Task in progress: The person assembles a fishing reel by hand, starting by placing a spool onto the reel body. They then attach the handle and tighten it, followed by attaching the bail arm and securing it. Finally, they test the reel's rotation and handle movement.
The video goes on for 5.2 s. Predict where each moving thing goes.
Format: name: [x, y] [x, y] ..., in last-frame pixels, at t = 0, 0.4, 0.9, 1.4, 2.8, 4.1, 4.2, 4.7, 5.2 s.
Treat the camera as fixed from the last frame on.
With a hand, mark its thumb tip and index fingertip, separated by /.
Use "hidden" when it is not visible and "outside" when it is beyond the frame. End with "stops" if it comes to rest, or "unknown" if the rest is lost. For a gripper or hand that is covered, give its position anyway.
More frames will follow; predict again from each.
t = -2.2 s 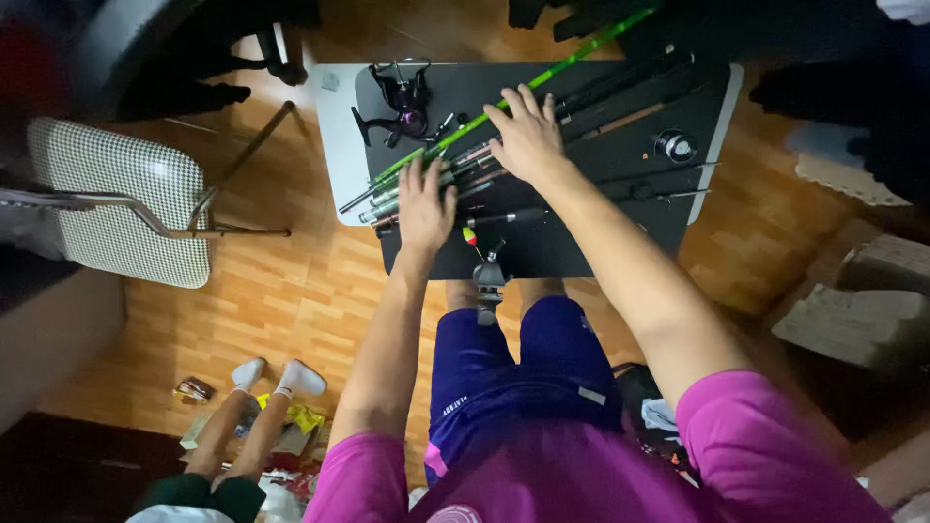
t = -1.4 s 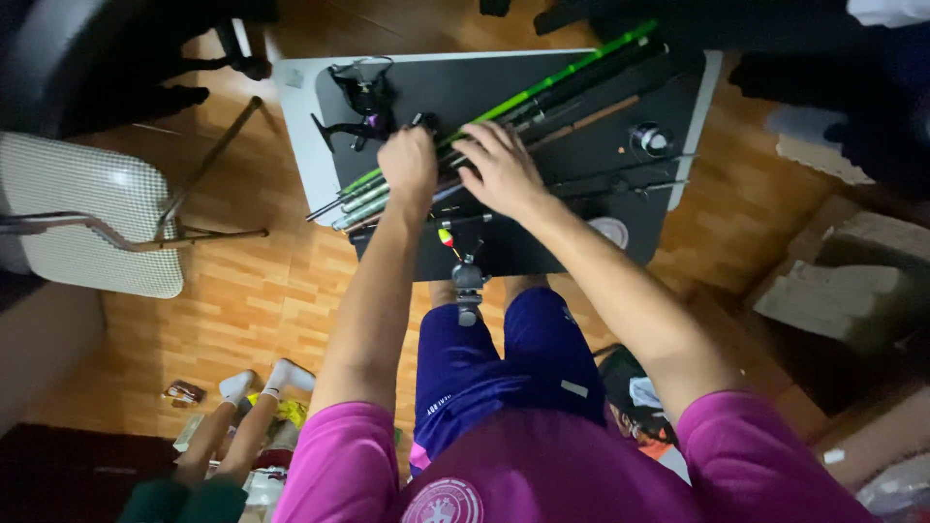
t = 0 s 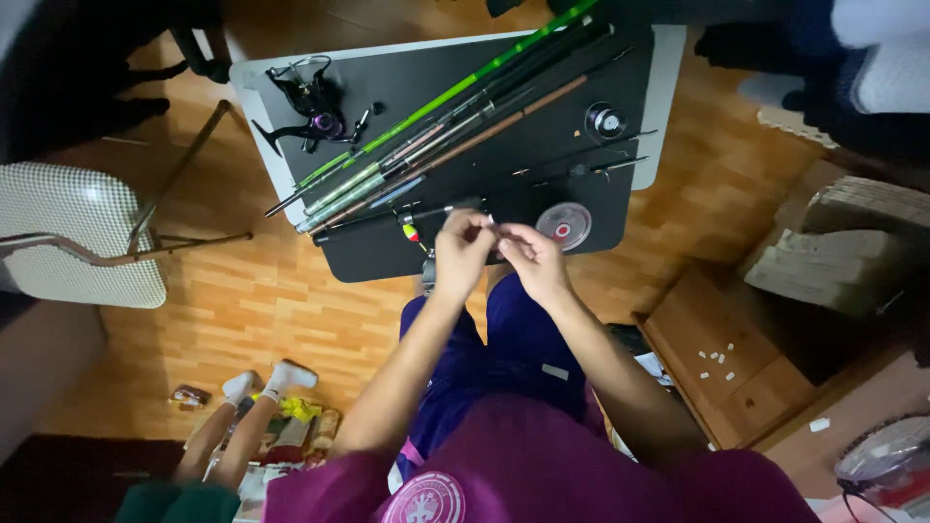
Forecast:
white cotton swab: [491, 221] [571, 220] [603, 197] [601, 194] [589, 188] [589, 188] [589, 188] [589, 188] [596, 198]
yellow and red fishing float: [411, 232] [411, 232] [411, 232] [411, 232] [392, 197] [343, 195] [347, 202] stops
short black fishing rod: [472, 202] [470, 199] [478, 199] [479, 197] [454, 201] [429, 208] [432, 207] [444, 209] [451, 207]
left hand: [488, 226]/[486, 225] [503, 214]/[493, 200] [503, 203]/[503, 168] [500, 199]/[503, 186] [399, 240]/[393, 219] [392, 247]/[387, 226] [394, 243]/[388, 226] [391, 237]/[387, 214] [403, 225]/[391, 207]
right hand: [503, 244]/[497, 228] [572, 232]/[571, 225] [602, 206]/[604, 207] [584, 213]/[595, 198] [387, 200]/[403, 192] [368, 180]/[367, 192] [367, 188]/[369, 192] [608, 191]/[607, 189] [594, 200]/[596, 199]

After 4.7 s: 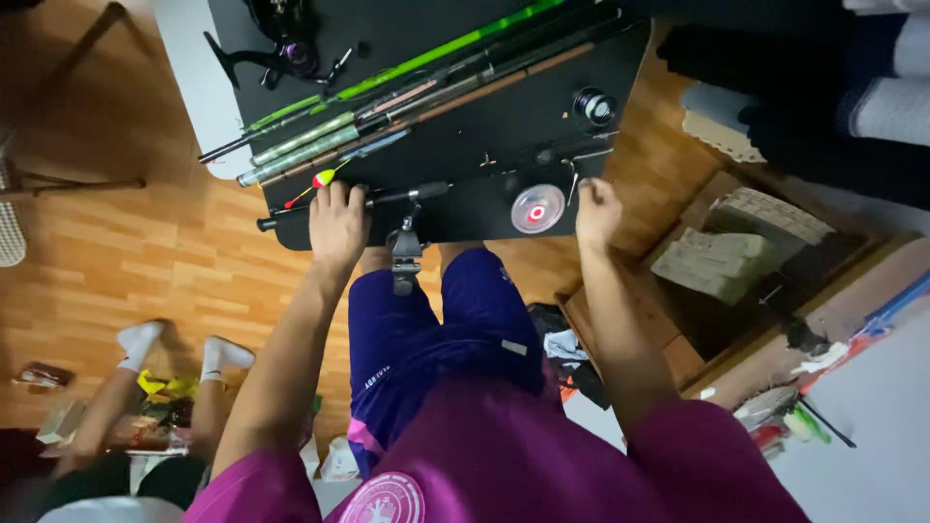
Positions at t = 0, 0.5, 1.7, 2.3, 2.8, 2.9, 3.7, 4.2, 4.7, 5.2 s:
reel spool with green line: [594, 106] [594, 106] [594, 106] [594, 106] [594, 106] [594, 106] [572, 116] [561, 135] stops
round clear container with red center: [538, 209] [538, 209] [538, 209] [535, 207] [505, 120] [500, 121] [513, 125] [519, 115] stops
white cotton swab: [573, 189] [575, 190] [540, 219] [552, 217] [561, 135] [546, 144] [537, 157] stops
bunch of green, black and brown fishing rods: [413, 90] [413, 90] [413, 90] [413, 90] [413, 90] [413, 90] [413, 90] [413, 90] [414, 89] [391, 74]
left hand: [363, 213]/[361, 188] [379, 201]/[367, 181] [488, 189]/[498, 171] [529, 217]/[522, 191] [497, 128]/[487, 100] [493, 127]/[482, 102] [494, 133]/[489, 113] [415, 133]/[403, 112] [392, 131]/[372, 61] [324, 108]/[284, 58]
right hand: [584, 184]/[583, 182] [570, 192]/[573, 191] [537, 225]/[541, 220] [551, 220]/[549, 217] [567, 144]/[572, 143] [554, 156]/[560, 153] [567, 129]/[588, 96] [591, 136]/[611, 109] [441, 129]/[399, 46] [409, 65]/[401, 6]

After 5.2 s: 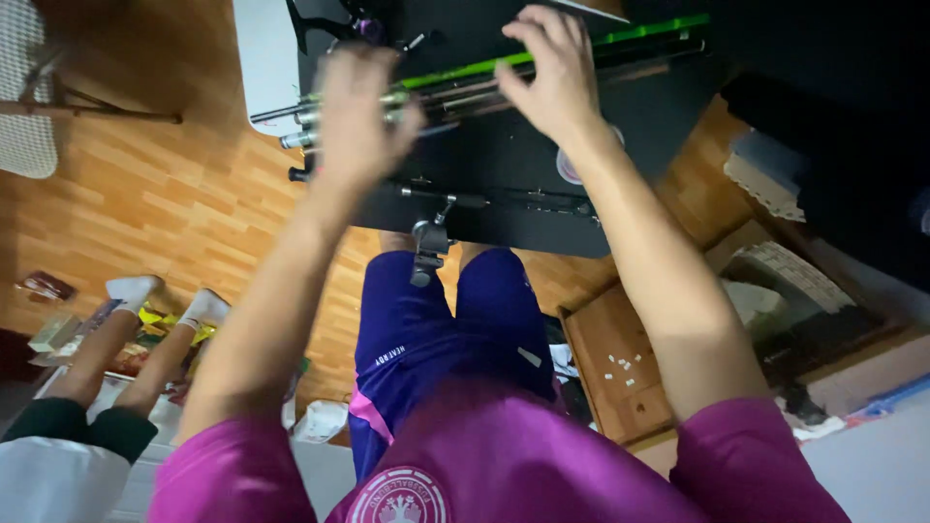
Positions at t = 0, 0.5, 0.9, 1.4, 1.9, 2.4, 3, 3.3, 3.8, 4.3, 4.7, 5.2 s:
black and purple fishing reel body: [357, 20] [357, 20] [347, 36] [215, 156] [205, 297] [237, 314] [428, 169] [465, 161] [461, 148] [391, 219] [424, 257] [542, 294]
black reel crank handle: [413, 44] [413, 44] [413, 44] [413, 44] [382, 32] [344, 18] [579, 144] [512, 182] [501, 180] [523, 200] [500, 244] [500, 244]
left hand: [413, 106]/[390, 51] [315, 23]/[291, 12] [293, 4]/[312, 26] [112, 156]/[136, 180] [103, 248]/[128, 258] [162, 276]/[180, 278] [360, 167]/[376, 169] [431, 148]/[432, 154] [440, 159]/[439, 159] [342, 261]/[357, 263] [369, 312]/[383, 322] [491, 415]/[496, 418]
right hand: [500, 82]/[510, 26] [408, 54]/[414, 21] [419, 54]/[420, 37] [482, 64]/[475, 70] [344, 42]/[366, 36] [338, 26]/[350, 27] [604, 132]/[600, 143] [511, 184]/[518, 178] [506, 177]/[510, 161] [534, 186]/[556, 174] [502, 289]/[489, 281] [556, 391]/[584, 336]

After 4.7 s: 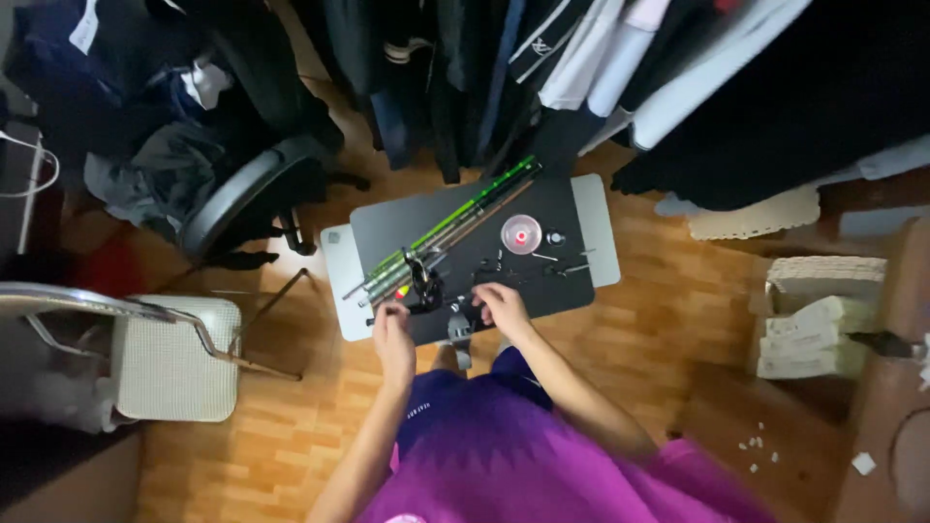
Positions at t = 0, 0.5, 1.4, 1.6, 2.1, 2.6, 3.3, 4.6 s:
black and purple fishing reel body: [421, 285] [486, 263] [413, 322] [422, 325] [444, 326] [475, 317] [471, 288] [424, 252]
reel spool with green line: [555, 238] [555, 238] [555, 238] [555, 238] [555, 238] [555, 238] [555, 238] [534, 223]
left hand: [395, 311]/[405, 313] [464, 303]/[471, 308] [386, 303]/[401, 319] [399, 317]/[415, 317] [431, 359]/[439, 347] [446, 342]/[447, 308] [461, 291]/[465, 280] [426, 253]/[421, 255]
right hand: [480, 290]/[473, 292] [504, 289]/[508, 259] [415, 349]/[438, 308] [423, 346]/[444, 306] [449, 342]/[460, 307] [485, 322]/[482, 312] [478, 325]/[488, 279] [527, 226]/[539, 214]

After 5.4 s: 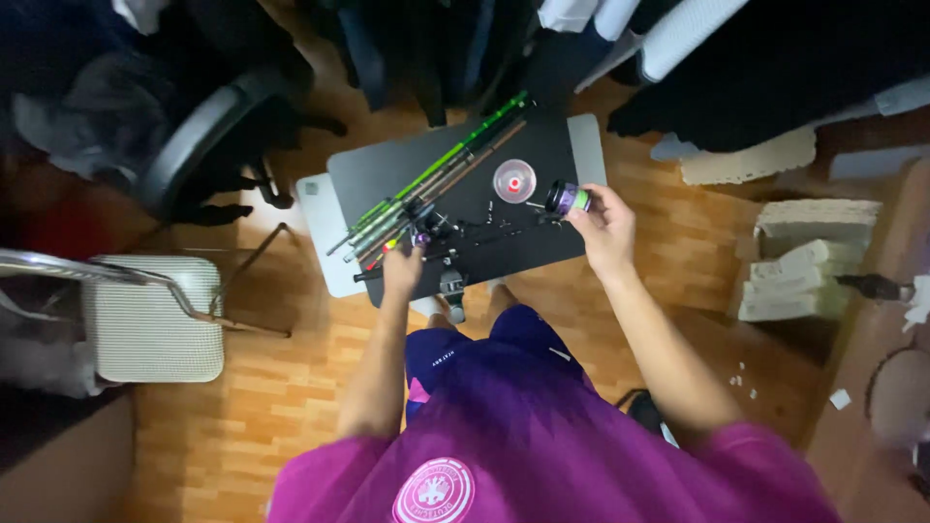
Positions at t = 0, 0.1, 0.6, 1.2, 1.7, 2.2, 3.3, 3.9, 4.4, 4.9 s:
black and purple fishing reel body: [420, 228] [429, 232] [445, 280] [445, 280] [445, 280] [445, 280] [445, 280] [445, 280] [445, 280] [418, 255]
reel spool with green line: [568, 199] [558, 205] [538, 267] [539, 256] [547, 316] [511, 284] [515, 290] [512, 292] [534, 315] [592, 295]
left hand: [422, 243]/[412, 249] [430, 244]/[420, 240] [530, 284]/[521, 225] [514, 254]/[521, 224] [532, 301]/[536, 276] [490, 269]/[493, 254] [495, 273]/[499, 262] [476, 257]/[502, 275] [482, 273]/[497, 291] [417, 262]/[398, 261]
right hand: [570, 212]/[579, 189] [563, 217]/[569, 193] [543, 268]/[535, 239] [536, 280]/[525, 283] [525, 250]/[525, 258] [529, 295]/[531, 285] [529, 306]/[538, 300] [519, 297]/[529, 297] [527, 314]/[530, 284] [607, 292]/[595, 280]

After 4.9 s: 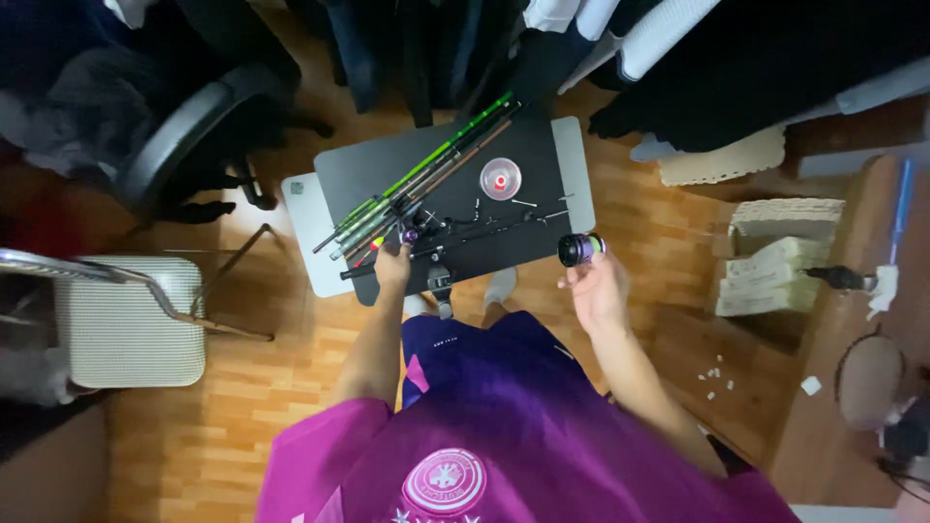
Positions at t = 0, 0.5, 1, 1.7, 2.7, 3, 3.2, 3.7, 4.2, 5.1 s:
black and purple fishing reel body: [411, 225] [386, 224] [377, 218] [379, 219] [407, 170] [410, 159] [396, 157] stops
reel spool with green line: [580, 250] [565, 245] [556, 222] [567, 218] [544, 154] [540, 145] [528, 140] stops
left hand: [407, 242]/[389, 242] [403, 240]/[384, 242] [397, 237]/[381, 241] [392, 231]/[386, 236] [393, 226]/[390, 227] [389, 222]/[387, 220] [380, 220]/[379, 219] stops
right hand: [593, 254]/[582, 243] [597, 250]/[576, 243] [597, 232]/[585, 245] [599, 223]/[580, 228] [538, 160]/[554, 148] [531, 164]/[551, 139] [516, 172]/[533, 152] [448, 184]/[452, 181] stops

